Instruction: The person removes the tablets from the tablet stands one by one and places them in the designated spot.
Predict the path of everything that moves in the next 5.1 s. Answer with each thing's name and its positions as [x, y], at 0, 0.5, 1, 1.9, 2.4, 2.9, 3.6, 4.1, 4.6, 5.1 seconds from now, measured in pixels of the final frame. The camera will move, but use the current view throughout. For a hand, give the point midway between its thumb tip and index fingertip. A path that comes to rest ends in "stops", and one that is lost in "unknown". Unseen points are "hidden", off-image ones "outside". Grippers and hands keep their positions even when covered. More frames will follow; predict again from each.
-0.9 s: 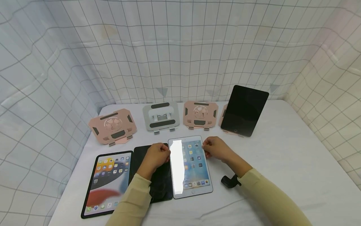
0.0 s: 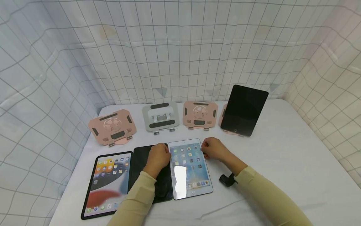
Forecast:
left hand: [161, 155] [163, 155] [164, 149] [182, 136] [205, 122] [217, 105] [226, 94] [225, 94] [225, 98] [224, 98]
right hand: [195, 149] [196, 150] [200, 145] [233, 132] [250, 120] [260, 112] [260, 103] [259, 105] stops

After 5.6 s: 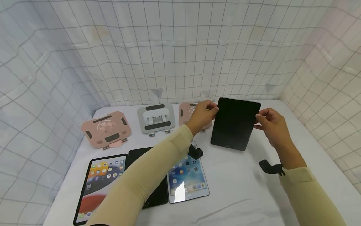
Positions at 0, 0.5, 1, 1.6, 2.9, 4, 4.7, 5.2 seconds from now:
black tablet with dark screen: [235, 124] [230, 135] [227, 145] [224, 156] [220, 162] stops
left hand: [212, 109] [206, 119] [203, 130] [199, 140] [193, 148] [191, 150] [188, 151] [131, 153]
right hand: [250, 115] [244, 121] [238, 128] [232, 137] [224, 143] stops

